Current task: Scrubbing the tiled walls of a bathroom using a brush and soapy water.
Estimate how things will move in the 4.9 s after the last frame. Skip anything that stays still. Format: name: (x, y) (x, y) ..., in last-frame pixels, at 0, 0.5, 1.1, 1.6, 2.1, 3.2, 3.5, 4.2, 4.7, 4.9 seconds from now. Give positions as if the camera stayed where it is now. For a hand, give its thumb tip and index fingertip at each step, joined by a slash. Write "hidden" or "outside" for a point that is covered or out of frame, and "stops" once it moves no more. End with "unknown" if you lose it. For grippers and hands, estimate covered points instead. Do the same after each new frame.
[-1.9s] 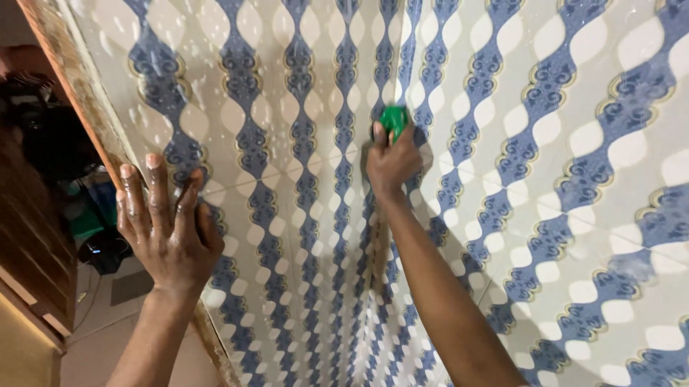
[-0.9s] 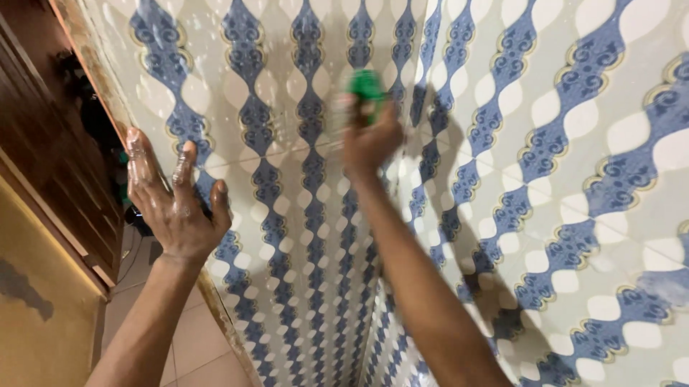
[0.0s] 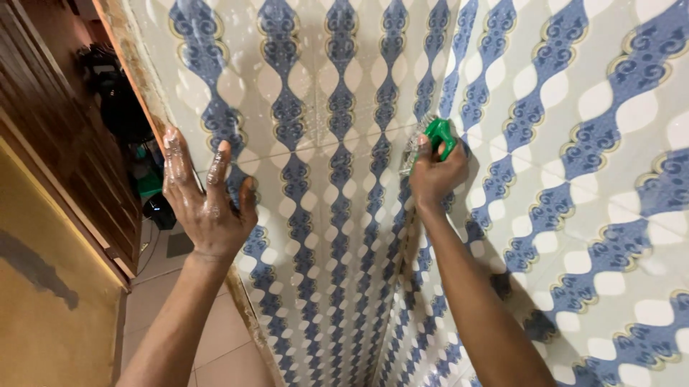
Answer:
green scrub brush: (433, 140) (205, 134) (281, 100) (189, 145) hidden (209, 184) outside (199, 5) (244, 97) (412, 95)
left hand: (248, 176)/(224, 143) (225, 177)/(182, 147) (210, 199)/(172, 163) (228, 203)/(183, 170) (207, 205)/(180, 165) (207, 206)/(167, 169) (210, 208)/(176, 169) (188, 208)/(145, 168) (192, 209)/(142, 168) (201, 201)/(144, 160)
right hand: (422, 127)/(436, 147) (208, 147)/(231, 136) (267, 107)/(293, 115) (156, 149)/(196, 148) unknown

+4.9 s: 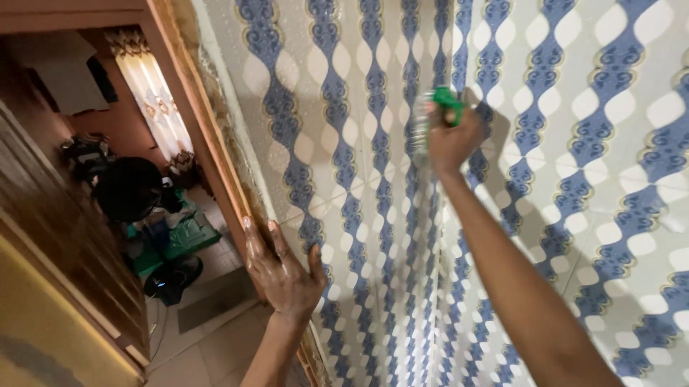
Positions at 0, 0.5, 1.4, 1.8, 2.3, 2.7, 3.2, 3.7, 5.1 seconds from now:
green scrub brush: (438, 115) (376, 157) outside (436, 49) (364, 7) outside (298, 174) (350, 278) outside
left hand: (312, 244)/(269, 222) (311, 248)/(266, 225) (300, 258)/(256, 236) (295, 256)/(252, 235) (298, 259)/(252, 240) (296, 270)/(248, 252) (292, 279)/(238, 263) (322, 323)/(260, 301) outside
right hand: (421, 103)/(440, 121) (367, 159)/(377, 156) outside (420, 48)/(436, 54) unknown

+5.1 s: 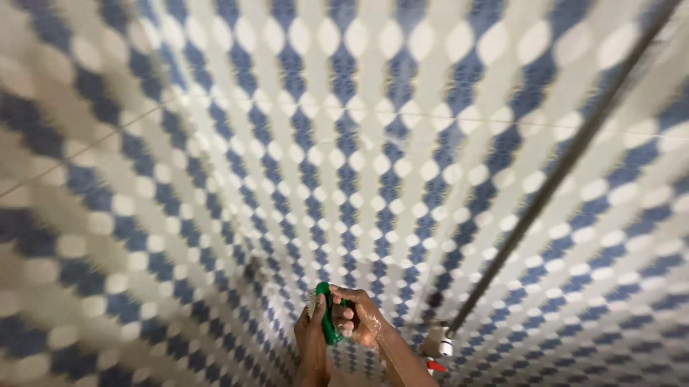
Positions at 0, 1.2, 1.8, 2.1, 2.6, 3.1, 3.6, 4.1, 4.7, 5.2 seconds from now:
green scrub brush: (326, 312) outside outside outside outside outside outside outside outside outside
left hand: (318, 296)/(326, 302) outside outside outside outside outside outside outside outside outside
right hand: (336, 285)/(343, 302) outside outside outside outside outside outside outside outside outside

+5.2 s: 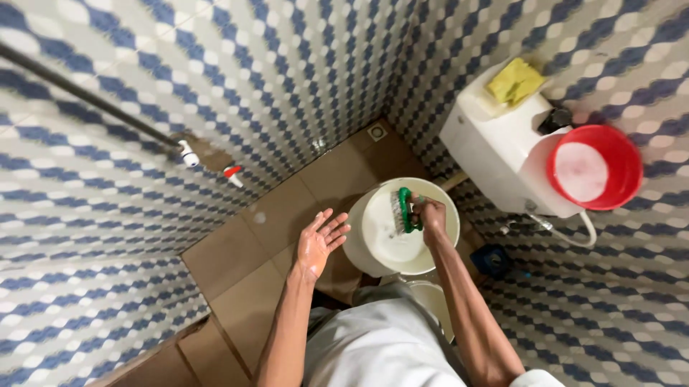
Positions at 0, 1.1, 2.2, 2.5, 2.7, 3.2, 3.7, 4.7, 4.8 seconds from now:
green scrub brush: (404, 211) (396, 204) (364, 216) (374, 217) (385, 223) (424, 229) (483, 150) (502, 61) (509, 62)
left hand: (319, 217)/(331, 212) (296, 242)/(306, 239) (298, 252)/(307, 249) (300, 237)/(308, 232) (303, 237)/(313, 231) (330, 238)/(338, 234) (392, 202)/(395, 202) (391, 192)/(390, 195) (391, 192)/(390, 194)
right hand: (410, 198)/(409, 204) (402, 201)/(403, 201) (371, 212)/(364, 212) (377, 213)/(369, 210) (387, 216)/(377, 210) (429, 226)/(422, 216) (487, 158)/(478, 150) (509, 71)/(519, 70) (514, 73)/(523, 69)

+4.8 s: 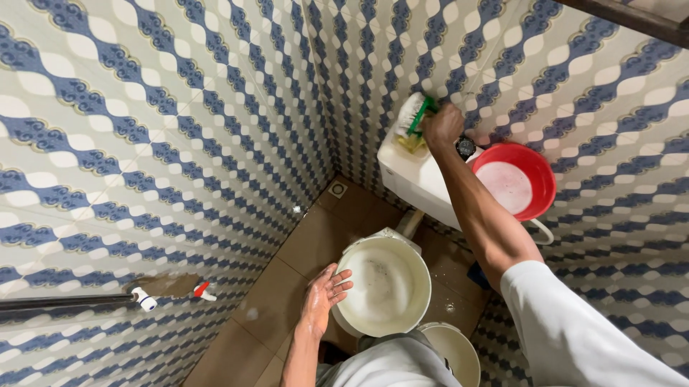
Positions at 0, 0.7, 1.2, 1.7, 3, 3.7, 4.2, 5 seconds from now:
red plastic bowl: (511, 181) (484, 181) (404, 214) (373, 226) (386, 262) (306, 297) (234, 294) (232, 243)
red tap handle: (201, 288) (201, 288) (201, 288) (201, 288) (201, 288) (201, 288) (201, 288) (184, 228)
left hand: (330, 268)/(336, 264) (352, 255)/(358, 253) (355, 244)/(360, 242) (347, 256)/(348, 253) (316, 291)/(320, 286) (246, 341)/(255, 337) (215, 328)/(212, 329) (219, 268)/(217, 270)
right hand: (430, 117)/(437, 111) (515, 209)/(508, 213) (443, 224)/(440, 226) (405, 230)/(406, 233) (385, 255)/(383, 244) (315, 306)/(310, 303) (220, 262)/(225, 256) (188, 232)/(185, 222)

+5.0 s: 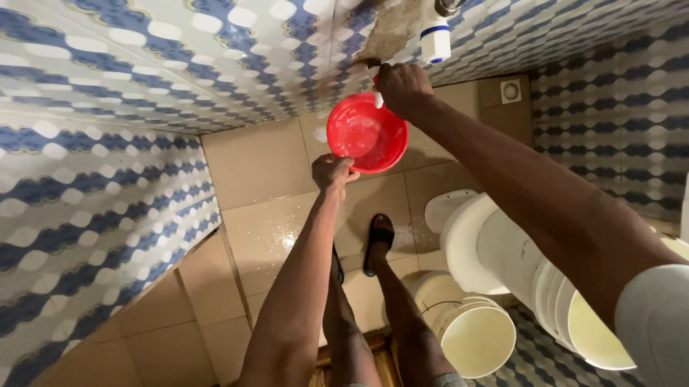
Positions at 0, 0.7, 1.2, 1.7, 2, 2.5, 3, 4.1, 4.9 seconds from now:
red plastic bowl: (367, 132) (364, 135) (365, 137) (381, 151) (412, 149) (428, 145) (410, 179) (365, 174) (373, 151)
red tap handle: (377, 78) hidden hidden (394, 83) (394, 83) (394, 83) (394, 83) (394, 83) hidden
left hand: (350, 159)/(343, 157) (346, 160)/(340, 156) (346, 163)/(340, 158) (353, 174)/(348, 168) (373, 183)/(364, 176) (356, 187)/(352, 183) (358, 195)/(353, 189) (350, 199)/(350, 196) (355, 172)/(338, 166)
right hand: (374, 88)/(379, 69) (364, 98)/(374, 118) (378, 105)/(378, 107) (416, 162)/(417, 156) (433, 171)/(432, 167) (443, 168)/(442, 164) (432, 186)/(437, 183) (413, 128)/(430, 106) (396, 105)/(405, 108)

